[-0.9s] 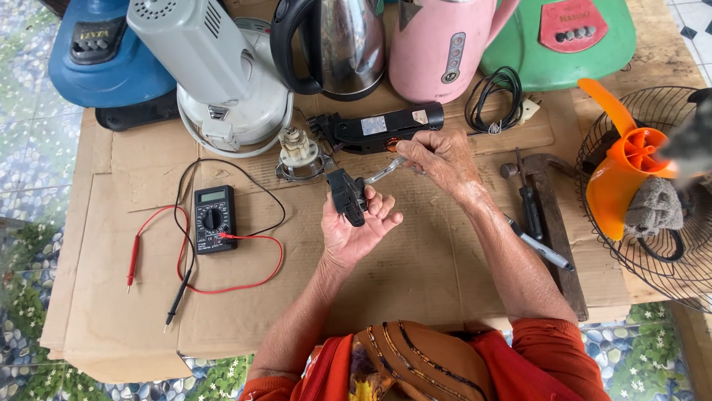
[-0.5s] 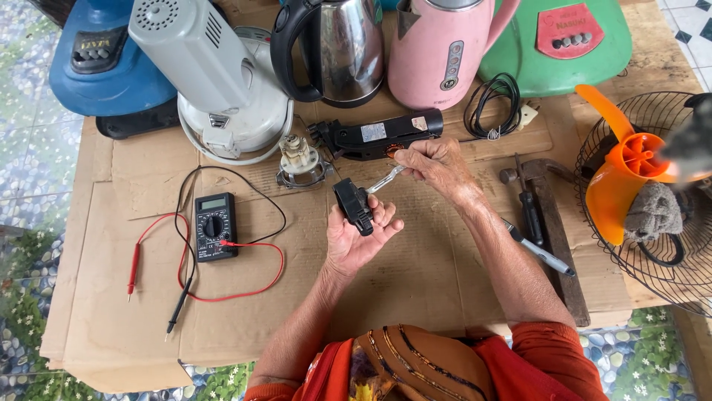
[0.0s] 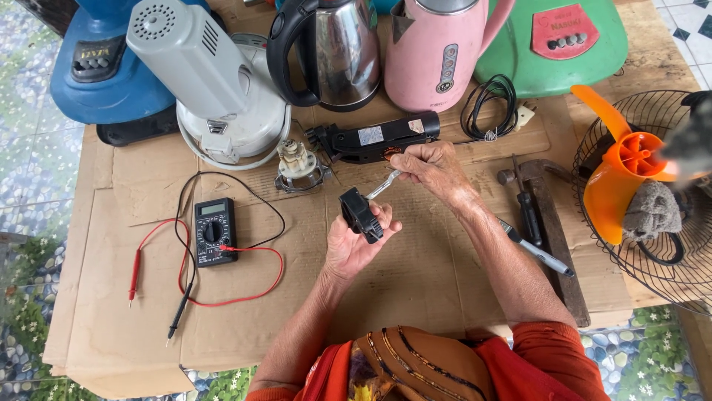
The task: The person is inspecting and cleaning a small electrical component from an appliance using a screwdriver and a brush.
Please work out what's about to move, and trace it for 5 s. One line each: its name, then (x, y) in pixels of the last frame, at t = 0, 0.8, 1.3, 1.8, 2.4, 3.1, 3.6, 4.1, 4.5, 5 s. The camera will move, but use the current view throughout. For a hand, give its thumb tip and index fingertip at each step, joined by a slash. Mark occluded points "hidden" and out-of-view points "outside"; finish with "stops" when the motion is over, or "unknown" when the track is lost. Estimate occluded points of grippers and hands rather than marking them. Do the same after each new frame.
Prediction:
black plastic component with metal link arm: (362, 215) (376, 231) (409, 233) (413, 203) (430, 187) (431, 186) (597, 178) outside outside outside
grey cleaning rag: (652, 212) (652, 212) (652, 212) (652, 212) (652, 212) (652, 212) (652, 212) (652, 212) (654, 215) (435, 222)
left hand: (340, 216)/(378, 211) (352, 227)/(377, 212) (406, 252)/(398, 195) (392, 222)/(373, 177) (380, 236)/(379, 218) (375, 232)/(376, 220) (373, 230)/(373, 220) (377, 230)/(376, 220) (377, 233)/(377, 223) (379, 241)/(379, 210)
right hand: (391, 157)/(401, 176) (407, 167)/(411, 171) (451, 201)/(448, 202) (450, 197)/(454, 190) (414, 220)/(430, 191) (420, 210)/(433, 181) (566, 204)/(604, 208) outside (660, 225)/(675, 204) (453, 191)/(434, 201)

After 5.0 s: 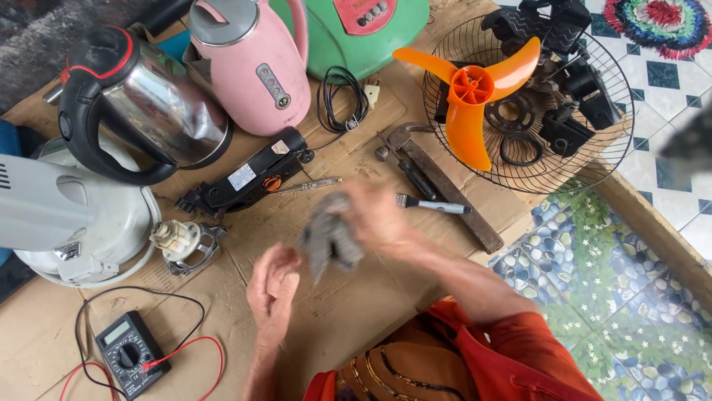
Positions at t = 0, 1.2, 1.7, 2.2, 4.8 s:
grey cleaning rag: (330, 234) (262, 225) (241, 255) (249, 274) (527, 119)
left hand: (295, 275)/(281, 246) (267, 286)/(296, 244) (205, 295)/(246, 244) (236, 280)/(236, 257) (286, 269)/(276, 251)
right hand: (331, 198)/(321, 215) (259, 226)/(264, 218) (241, 269)/(235, 241) (256, 279)/(238, 257) unknown

